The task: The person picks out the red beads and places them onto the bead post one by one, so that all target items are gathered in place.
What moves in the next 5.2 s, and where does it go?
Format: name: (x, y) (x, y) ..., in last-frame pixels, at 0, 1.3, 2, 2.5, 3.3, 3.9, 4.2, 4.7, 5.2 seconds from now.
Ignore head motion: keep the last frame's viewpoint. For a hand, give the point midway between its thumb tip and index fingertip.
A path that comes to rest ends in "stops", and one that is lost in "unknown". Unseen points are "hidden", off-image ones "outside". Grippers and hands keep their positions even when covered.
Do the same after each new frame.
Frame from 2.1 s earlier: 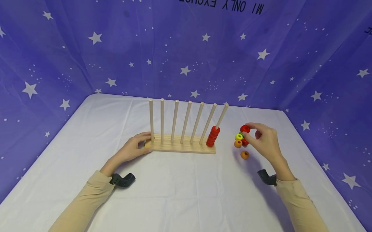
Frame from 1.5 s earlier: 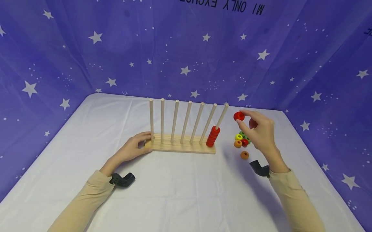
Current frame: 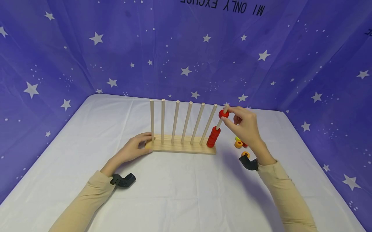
red bead: (224, 114) (219, 127) stops
red bead: (245, 145) (245, 145) (245, 145) (245, 145) (246, 143) (247, 144) (247, 141) (245, 135) (243, 127)
right hand: (222, 115) (217, 129) (235, 130) (245, 135) (245, 144) (246, 145) (246, 142) (244, 134) (242, 127)

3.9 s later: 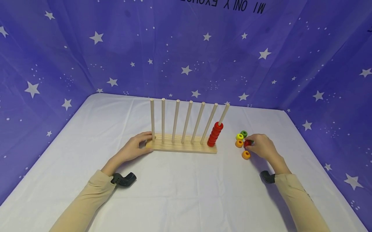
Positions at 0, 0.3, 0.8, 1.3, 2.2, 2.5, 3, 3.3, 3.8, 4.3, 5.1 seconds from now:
red bead: (248, 143) (248, 140) (246, 134) (244, 126) (241, 104) (236, 101) (231, 101) (228, 105) (223, 116) (221, 121) (220, 121)
right hand: (246, 144) (246, 141) (245, 134) (243, 126) (239, 103) (234, 101) (230, 100) (227, 105) (223, 116) (221, 121) (233, 126)

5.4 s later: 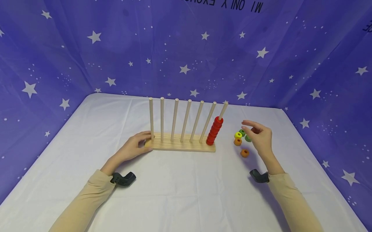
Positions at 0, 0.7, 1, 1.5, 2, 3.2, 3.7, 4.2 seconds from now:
red bead: (258, 143) (258, 143) (258, 143) (258, 143) (258, 141) (248, 122) (242, 107) (231, 103)
right hand: (243, 125) (258, 128) (259, 134) (259, 142) (258, 142) (249, 121) (243, 107) (233, 101)

